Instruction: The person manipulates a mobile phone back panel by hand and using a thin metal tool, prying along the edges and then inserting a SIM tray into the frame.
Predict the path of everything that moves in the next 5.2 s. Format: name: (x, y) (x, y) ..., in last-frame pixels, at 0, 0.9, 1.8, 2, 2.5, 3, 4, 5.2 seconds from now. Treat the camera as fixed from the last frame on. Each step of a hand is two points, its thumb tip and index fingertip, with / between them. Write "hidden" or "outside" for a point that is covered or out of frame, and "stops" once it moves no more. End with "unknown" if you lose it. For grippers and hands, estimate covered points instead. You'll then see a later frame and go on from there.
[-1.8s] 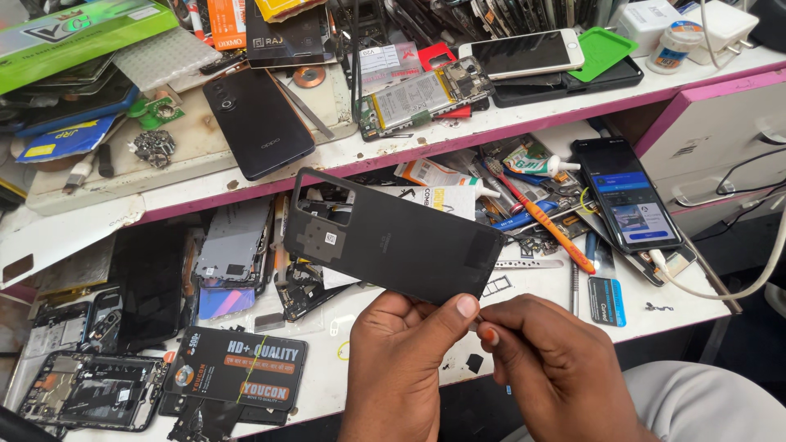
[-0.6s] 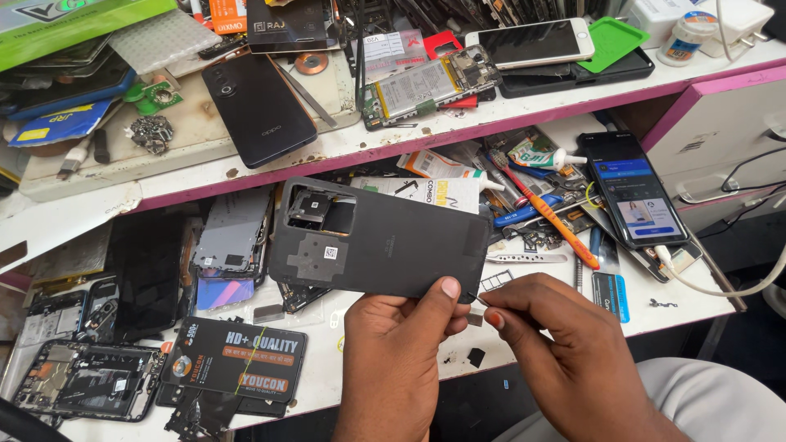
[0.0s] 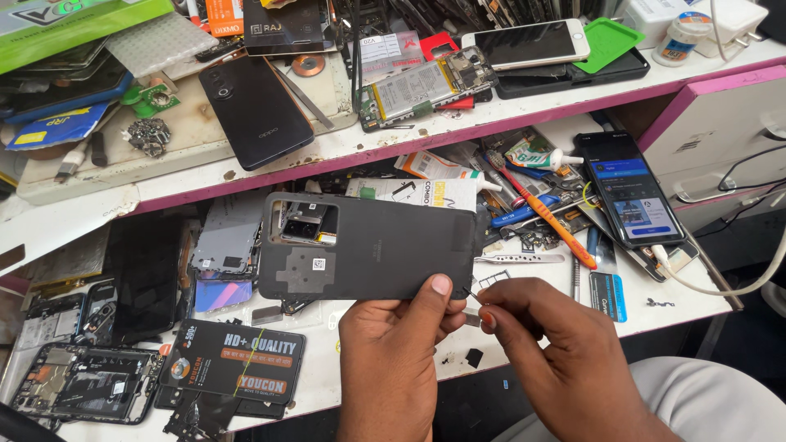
dark grey phone back panel: (366, 248) (367, 248) (365, 260) (374, 255) (383, 240) (379, 269) (379, 276) (383, 241)
thin metal tweezers: (479, 301) (481, 300) (477, 308) (479, 311) (485, 301) (490, 292) (491, 290) (480, 304)
left hand: (440, 279)/(451, 283) (447, 281)/(454, 273) (459, 295)/(452, 283) (463, 296)/(457, 284) (462, 301)/(458, 285) (441, 276)/(449, 264) (443, 278)/(456, 273) (452, 279)/(464, 286)
right hand: (491, 317)/(486, 296) (494, 320)/(491, 299) (483, 325)/(485, 304) (493, 327)/(486, 313) (485, 330)/(471, 316) (504, 307)/(496, 295) (497, 308)/(494, 295) (493, 320)/(486, 313)

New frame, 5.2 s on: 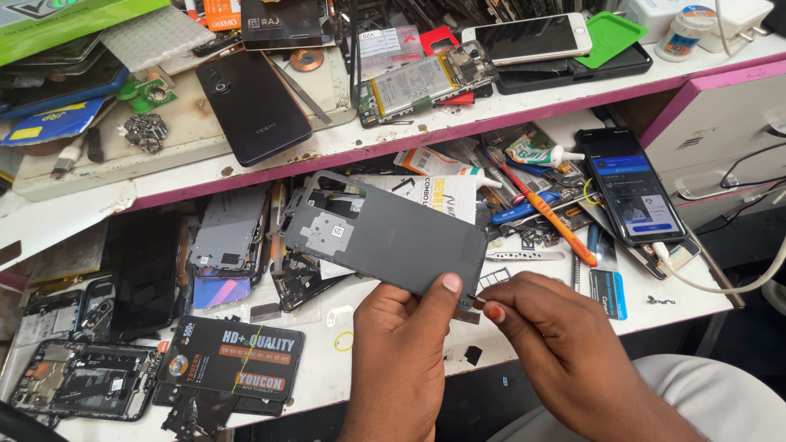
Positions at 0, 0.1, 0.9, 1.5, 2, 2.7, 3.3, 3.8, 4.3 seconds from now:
dark grey phone back panel: (383, 238) (384, 238) (379, 241) (379, 246) (376, 274) (368, 272) (383, 266) (381, 270) (377, 267)
thin metal tweezers: (480, 301) (480, 301) (478, 304) (485, 290) (493, 299) (480, 290) (494, 286) (489, 289) (497, 296)
left hand: (452, 276)/(464, 283) (449, 283)/(462, 279) (447, 274)/(458, 279) (451, 275)/(467, 282) (473, 293)/(461, 272) (468, 297)/(462, 280) (434, 271)/(452, 262) (432, 270)/(459, 289) (429, 267)/(453, 278)
right hand: (494, 317)/(486, 311) (492, 316)/(484, 302) (493, 324)/(493, 308) (504, 308)/(498, 290) (497, 315)/(496, 289) (491, 320)/(471, 309) (502, 300)/(495, 287) (495, 305)/(489, 297) (493, 310)/(493, 293)

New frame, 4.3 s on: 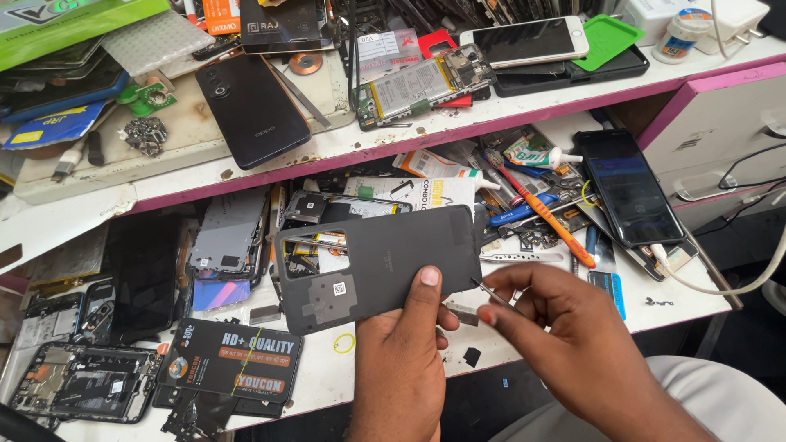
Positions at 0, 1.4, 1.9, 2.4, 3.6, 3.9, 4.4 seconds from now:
thin metal tweezers: (497, 298) (484, 296) (483, 297) (484, 296) (479, 295) (492, 308) (485, 305)

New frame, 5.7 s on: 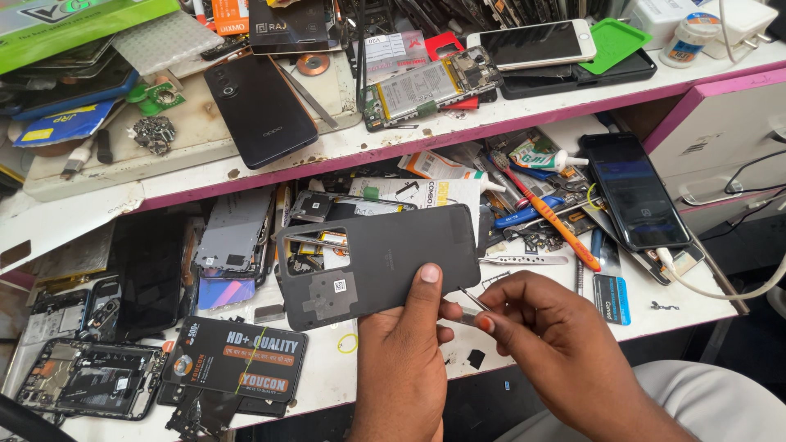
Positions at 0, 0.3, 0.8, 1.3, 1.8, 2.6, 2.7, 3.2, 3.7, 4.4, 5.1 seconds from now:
dark grey phone back panel: (378, 266) (378, 267) (380, 269) (382, 257) (439, 238) (430, 247) (422, 243) (409, 251) (402, 247) (380, 241) (383, 244)
thin metal tweezers: (480, 304) (477, 302) (470, 315) (479, 300) (485, 294) (446, 222) (456, 232) (450, 259) (435, 248) (416, 249) (416, 252)
left hand: (428, 267)/(453, 274) (429, 267)/(455, 274) (429, 270)/(456, 283) (416, 277)/(366, 223) (461, 303)/(455, 270) (440, 262)/(442, 281) (446, 269)/(446, 267) (447, 275)/(434, 267) (433, 262)/(434, 265) (409, 260)/(409, 254) (409, 260)/(412, 255)
right hand: (492, 325)/(485, 308) (494, 316)/(476, 308) (487, 333)/(475, 321) (503, 316)/(489, 308) (504, 314)/(492, 302) (477, 333)/(487, 306) (468, 334)/(488, 315) (484, 332)/(489, 325) (477, 358)/(471, 349) (481, 369)/(454, 362) (478, 360)/(462, 348)

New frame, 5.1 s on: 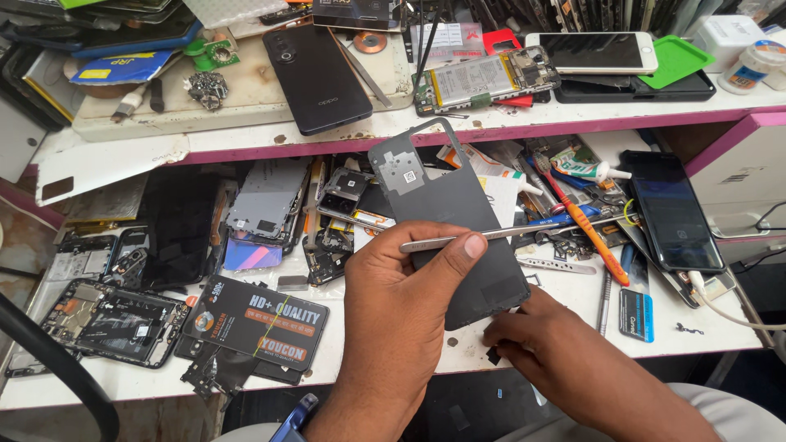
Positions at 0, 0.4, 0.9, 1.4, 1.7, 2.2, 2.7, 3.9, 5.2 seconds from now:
right hand: (506, 356)/(491, 342) (504, 332)/(496, 319) (496, 340)/(491, 327) (493, 341)/(485, 327) (494, 337)/(486, 321) (493, 340)/(483, 333) (498, 355)/(487, 332) (517, 351)/(515, 341) (517, 390)/(522, 390)

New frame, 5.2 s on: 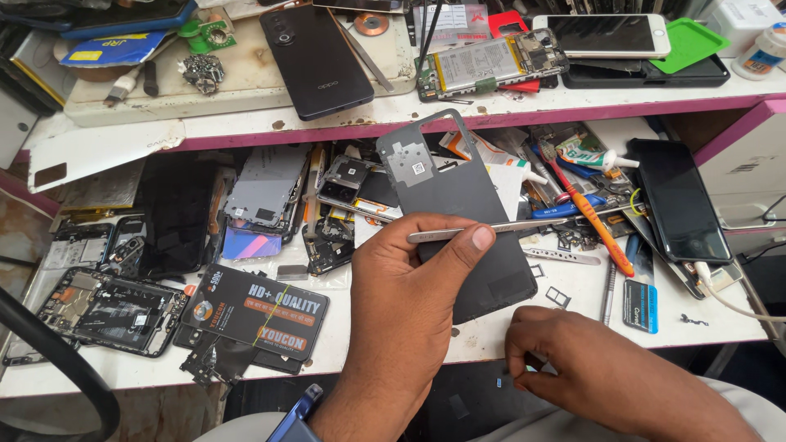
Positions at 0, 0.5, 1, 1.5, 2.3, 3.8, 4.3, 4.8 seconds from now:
dark grey phone back panel: (456, 216) (456, 216) (457, 218) (456, 219) (458, 225) (481, 234) (477, 228) (498, 240)
thin metal tweezers: (490, 228) (490, 228) (490, 229) (491, 229) (492, 234) (443, 312) (455, 310) (474, 324)
small flat metal blade: hidden hidden hidden hidden hidden (588, 284) (516, 343) (507, 347)
left hand: (485, 236)/(482, 232) (486, 235)/(483, 230) (484, 236)/(483, 233) (486, 236)/(486, 233) (486, 239)/(483, 238) (407, 213)/(432, 260) (405, 209)/(434, 268) (428, 218)/(453, 280)
right hand: (518, 385)/(523, 384) (523, 365)/(519, 357) (518, 369)/(515, 356) (517, 361)/(515, 354) (507, 335)/(509, 329) (590, 308)/(587, 278) (523, 364)/(513, 350) (516, 360)/(500, 347)

